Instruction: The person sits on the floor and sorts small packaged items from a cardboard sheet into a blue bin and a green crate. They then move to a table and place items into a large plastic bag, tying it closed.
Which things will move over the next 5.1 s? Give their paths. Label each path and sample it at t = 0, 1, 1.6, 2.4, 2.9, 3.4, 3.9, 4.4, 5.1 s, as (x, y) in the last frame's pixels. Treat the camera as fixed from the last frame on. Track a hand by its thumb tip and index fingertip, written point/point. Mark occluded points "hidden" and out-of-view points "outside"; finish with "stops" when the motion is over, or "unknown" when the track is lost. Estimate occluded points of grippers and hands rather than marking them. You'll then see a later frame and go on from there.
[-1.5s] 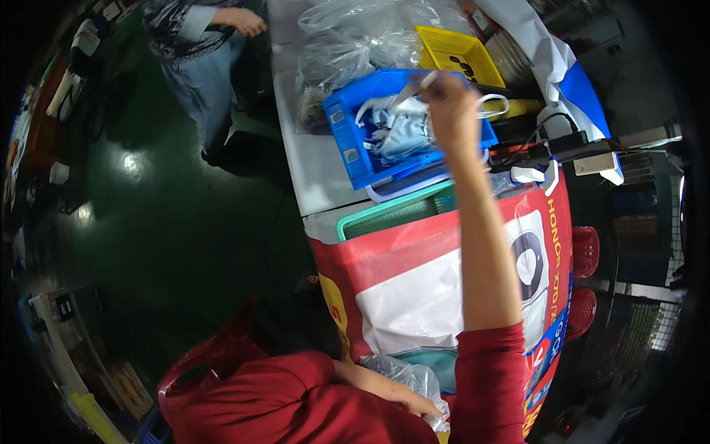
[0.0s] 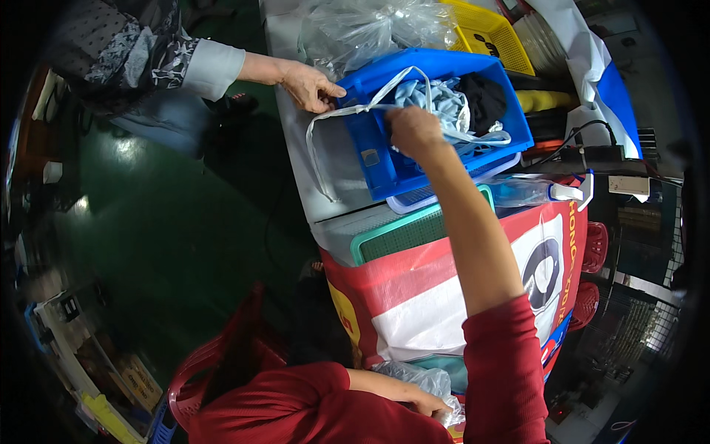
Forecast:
clear plastic bag of items: (422, 388) (421, 405) (430, 415) (422, 421) (420, 419) (416, 413) (420, 425) (427, 433) (428, 434)
white fabric tie strip: (413, 108) (509, 416) (482, 369) (469, 407) (423, 443) (431, 443) (450, 432) (456, 432) outside
left hand: (432, 420)/(432, 421) (425, 415)/(435, 411) (425, 423)/(434, 418) (434, 413)/(463, 413) (450, 410)/(444, 401) (446, 406)/(442, 394) (437, 434)/(454, 425) (438, 437)/(440, 430) (440, 439)/(434, 437)
right hand: (393, 126)/(395, 125) (514, 417)/(512, 412) (477, 370)/(466, 370) (450, 411)/(454, 402) (417, 424)/(435, 425) (425, 424)/(431, 421) (448, 424)/(441, 423) (454, 434)/(452, 428) outside

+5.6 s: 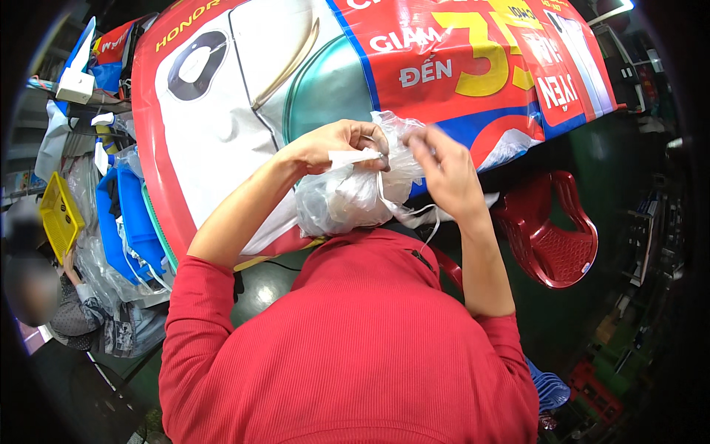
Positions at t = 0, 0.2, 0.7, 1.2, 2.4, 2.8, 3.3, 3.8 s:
clear plastic bag of items: (355, 186) (355, 187) (360, 187) (377, 186) (375, 181) (362, 188) (362, 197) (371, 182)
white fabric tie strip: (372, 169) (374, 168) (374, 156) (378, 152) (407, 187) (358, 125) (358, 144) (360, 140)
left hand: (383, 164)/(389, 154) (376, 166)/(373, 146) (369, 154)/(369, 146) (376, 148)/(376, 146) (342, 130)/(357, 146) (365, 160)/(369, 157) (364, 154)/(368, 152) (359, 149)/(356, 139)
right hand: (416, 146)/(411, 148) (382, 158)/(378, 155) (383, 152)/(378, 160) (409, 134)/(401, 148) (441, 200)/(432, 218) (375, 85)/(377, 86) (379, 160)/(384, 125) (362, 155)/(364, 152)

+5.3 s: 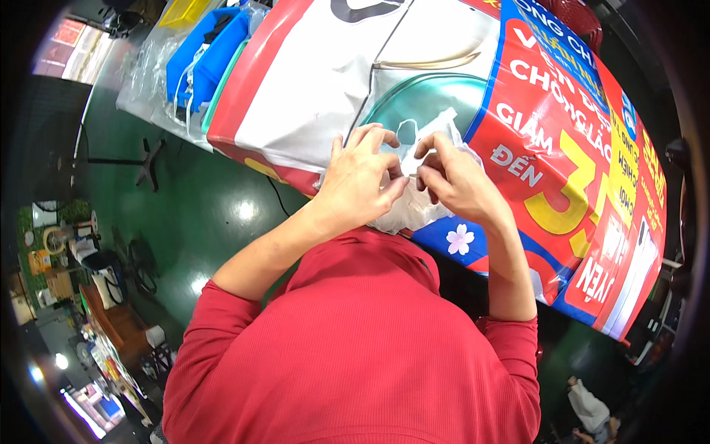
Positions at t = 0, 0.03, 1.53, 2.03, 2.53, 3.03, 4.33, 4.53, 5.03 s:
clear plastic bag of items: (408, 186) (409, 188) (373, 189) (377, 193) (374, 185) (316, 187) (99, 167) (102, 158) (112, 153)
white fabric tie strip: (410, 150) (412, 150) (401, 145) (413, 155) (390, 171) (337, 140) (100, 163) (100, 162) (110, 156)
left hand: (395, 179)/(389, 173) (397, 182)/(391, 177) (420, 184)/(410, 190) (424, 210)/(415, 210) (247, 214)/(249, 202) (251, 224)/(261, 219) (170, 189)/(178, 192) (166, 184)/(172, 188) (157, 182)/(161, 184)
right hand: (418, 166)/(418, 157) (421, 161)/(421, 150) (404, 122)/(404, 106) (402, 102)/(402, 82) (394, 202)/(385, 158) (345, 163)/(353, 138) (100, 166)/(100, 159) (100, 166)/(99, 158) (110, 161)/(109, 153)

